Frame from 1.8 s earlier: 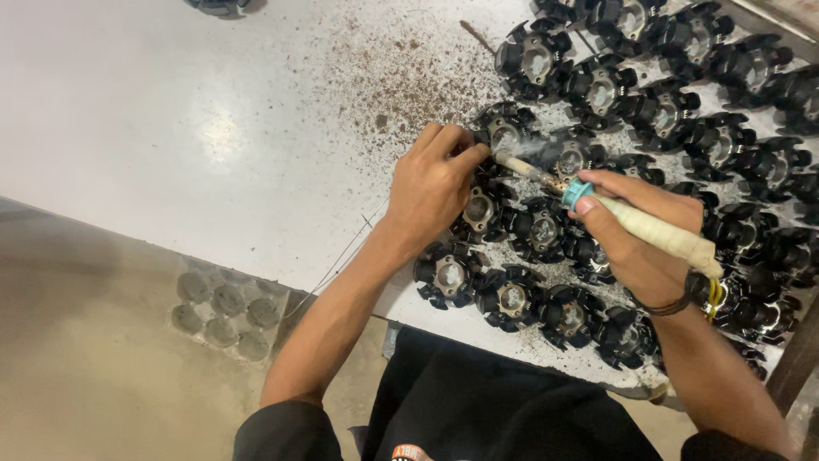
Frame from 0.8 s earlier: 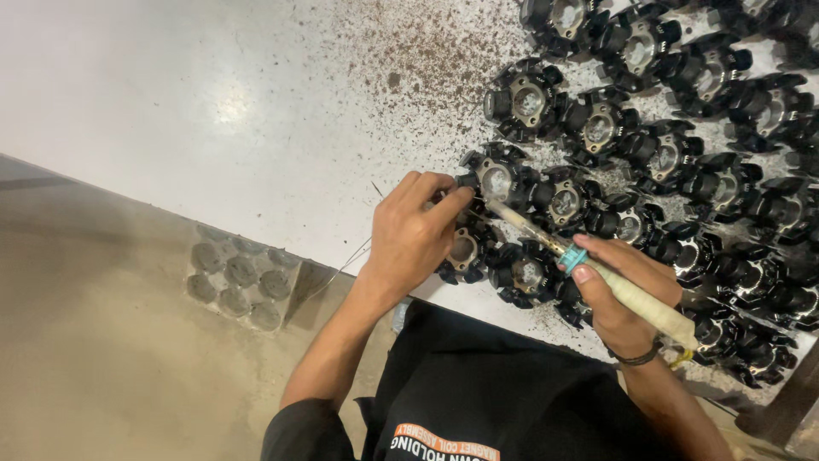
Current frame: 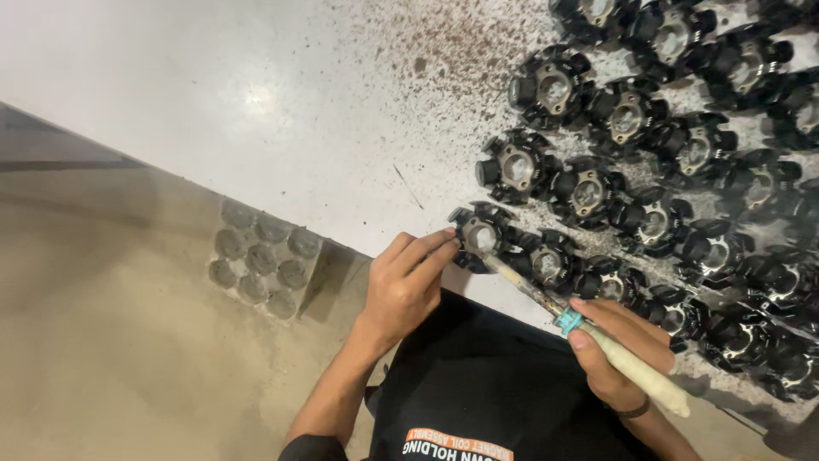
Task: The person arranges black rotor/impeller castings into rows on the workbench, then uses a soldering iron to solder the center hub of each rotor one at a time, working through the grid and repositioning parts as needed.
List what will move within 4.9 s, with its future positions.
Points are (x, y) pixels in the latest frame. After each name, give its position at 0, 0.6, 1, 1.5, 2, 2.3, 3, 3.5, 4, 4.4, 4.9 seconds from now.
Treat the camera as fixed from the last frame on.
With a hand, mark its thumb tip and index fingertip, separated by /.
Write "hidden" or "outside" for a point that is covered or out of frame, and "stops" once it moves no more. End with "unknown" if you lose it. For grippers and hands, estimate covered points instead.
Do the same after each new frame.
soldering iron with teal collar: (589, 334) (572, 340) (572, 340) (600, 322) (562, 312) (564, 302) (571, 306) (567, 309) (604, 250) (603, 245) (605, 244)
left hand: (433, 259)/(450, 242) (434, 268)/(449, 252) (434, 270)/(449, 254) (411, 282)/(422, 275) (438, 262)/(446, 250) (442, 266)/(453, 245) (432, 272)/(451, 246) (442, 262)/(451, 244) (476, 184)/(496, 165) (480, 193)/(489, 175) (474, 203)/(490, 176)
right hand: (576, 329)/(582, 301) (555, 331)/(560, 302) (553, 329)/(558, 297) (593, 320)/(581, 287) (555, 311)/(550, 285) (554, 304)/(547, 278) (563, 312)/(553, 280) (560, 314)/(551, 283) (602, 248)/(590, 224) stops

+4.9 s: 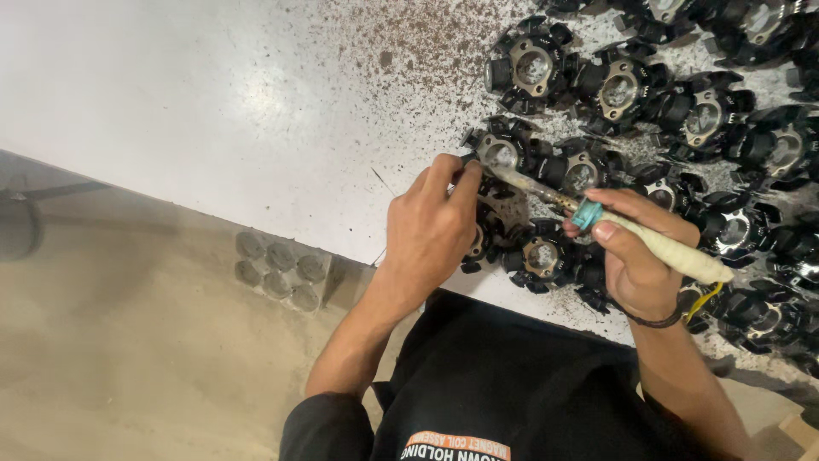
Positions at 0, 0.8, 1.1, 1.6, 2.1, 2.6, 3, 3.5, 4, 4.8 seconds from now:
soldering iron with teal collar: (609, 224) (651, 227) (650, 134) (638, 127) (639, 134) (639, 134) (808, 69) (674, 33) (674, 31) (680, 35)
thin solder wire: (377, 259) (359, 237) (348, 223) (348, 229) (348, 233) (349, 236) (344, 208) (339, 173) (330, 185) (342, 186)
left hand: (463, 195)/(476, 165) (462, 194)/(470, 165) (458, 84)/(499, 49) (486, 85)/(499, 70) (480, 88)/(495, 75) (484, 89)/(498, 70) (468, 46)/(490, 37) outside outside outside
right hand: (605, 227)/(592, 202) (649, 227)/(640, 197) (647, 128)/(635, 104) (630, 126)/(618, 97) (634, 132)/(620, 104) (632, 133)/(623, 104) (789, 65)/(787, 20) (667, 21)/outside (667, 18)/outside (677, 25)/(665, 1)

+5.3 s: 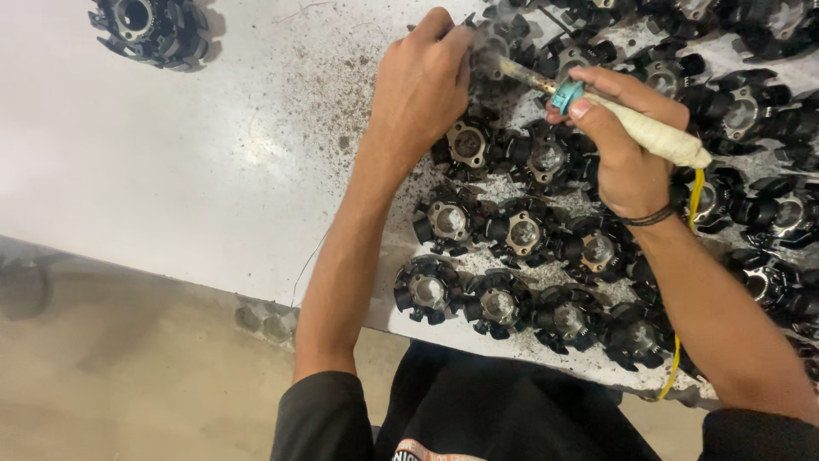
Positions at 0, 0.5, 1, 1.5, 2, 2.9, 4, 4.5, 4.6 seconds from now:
soldering iron with teal collar: (594, 108) outside (616, 6) (618, 10) (624, 6) (698, 40) (700, 32) (692, 36) (692, 33)
thin solder wire: (314, 254) (294, 158) (311, 176) (316, 184) (318, 191) hidden (325, 190) stops
left hand: (459, 52)/(463, 42) outside outside outside outside outside outside stops
right hand: (594, 100)/(585, 75) outside outside (615, 1)/outside outside (689, 37)/(684, 10) (687, 24)/outside (680, 31)/(672, 2) (688, 26)/outside

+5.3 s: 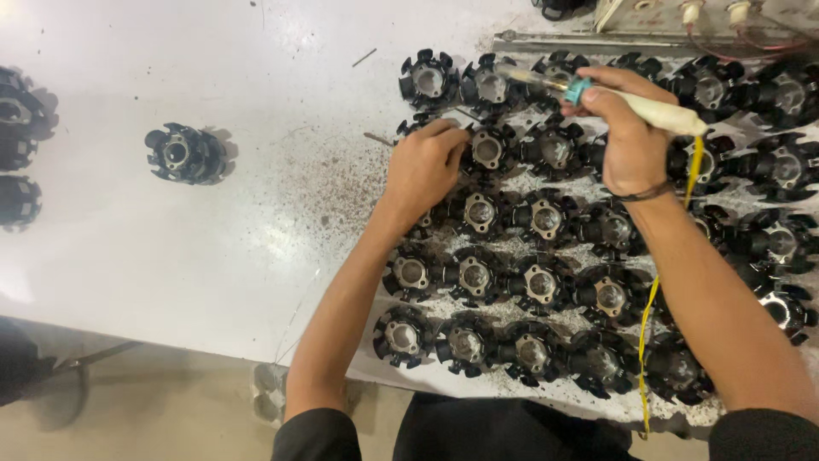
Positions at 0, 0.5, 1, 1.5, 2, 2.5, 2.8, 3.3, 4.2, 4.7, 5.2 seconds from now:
soldering iron with teal collar: (601, 100) (576, 184) (576, 183) (575, 188) (580, 185) (581, 186) (580, 187) (589, 250) (563, 273) stops
thin solder wire: (299, 305) (321, 298) (325, 304) (311, 327) (309, 330) (309, 331) (309, 332) (324, 311) hidden hidden hidden
left hand: (460, 143)/(464, 136) (458, 156)/(466, 148) (465, 154)/(474, 148) (459, 151)/(473, 146) (463, 152)/(472, 149) (467, 152)/(471, 148) (469, 151)/(471, 149) (451, 207)/(459, 201) (451, 222)/(467, 214) stops
right hand: (589, 97)/(580, 77) (565, 181)/(556, 163) (568, 176)/(556, 160) (567, 182)/(557, 166) (570, 182)/(560, 164) (570, 184)/(560, 166) (568, 184)/(558, 166) (578, 234)/(571, 211) (553, 263)/(549, 243) stops

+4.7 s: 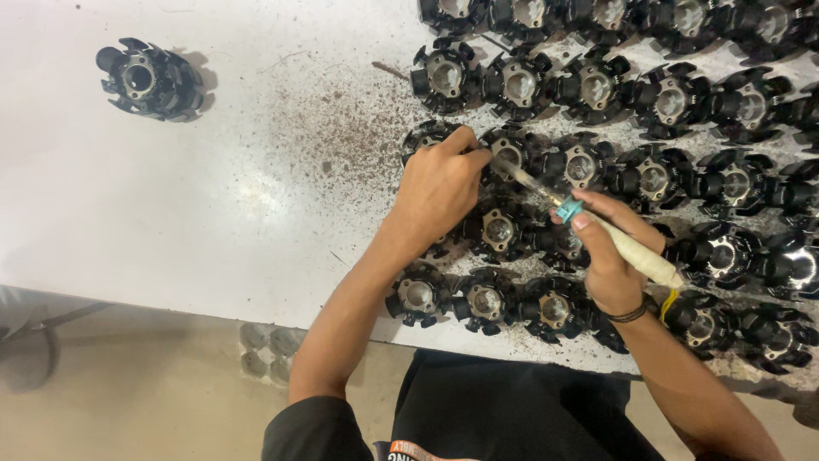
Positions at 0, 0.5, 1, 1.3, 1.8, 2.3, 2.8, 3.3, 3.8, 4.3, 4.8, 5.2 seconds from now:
soldering iron with teal collar: (589, 223) (592, 223) (593, 302) (587, 304) (596, 286) (589, 293) (590, 296) (601, 301) (590, 368) (591, 356) (590, 366) (584, 374)
thin solder wire: hidden hidden (346, 313) (355, 331) (356, 332) (357, 332) (362, 328) (362, 336) hidden hidden hidden hidden
left hand: (472, 168)/(485, 160) (473, 165)/(483, 157) (458, 249)/(473, 229) (464, 255)/(476, 235) (469, 257)/(480, 238) (465, 256)/(476, 237) (469, 250)/(476, 234) (467, 252)/(474, 235) (457, 327)/(465, 310) stops
right hand: (586, 215)/(579, 194) (584, 217)/(578, 195) (593, 286)/(589, 261) (579, 296)/(574, 271) (585, 277)/(578, 263) (585, 283)/(580, 261) (583, 287)/(576, 264) (603, 295)/(597, 268) (581, 366)/(574, 336) (586, 359)/(570, 329) (582, 369)/(569, 336) (577, 374)/(567, 341)

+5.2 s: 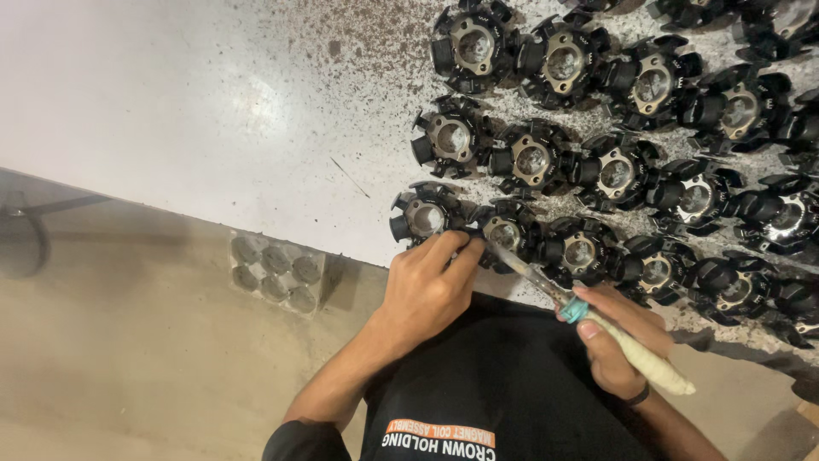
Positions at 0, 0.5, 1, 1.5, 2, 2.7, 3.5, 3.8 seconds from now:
soldering iron with teal collar: (594, 324) (750, 348) (693, 357) (683, 357) (685, 354) (688, 361) outside outside
thin solder wire: hidden hidden (423, 272) hidden hidden hidden (651, 367) (630, 358)
left hand: (466, 263)/(476, 243) (460, 273)/(483, 260) (525, 276)/(543, 259) (537, 277)/(547, 260) (525, 279)/(548, 255) (524, 274)/(544, 256) (641, 360)/(657, 363) (617, 352)/(631, 354)
right hand: (586, 323)/(581, 288) (697, 345)/(690, 302) (639, 353)/(638, 317) (636, 352)/(633, 315) (635, 350)/(631, 314) (630, 357)/(630, 320) outside outside

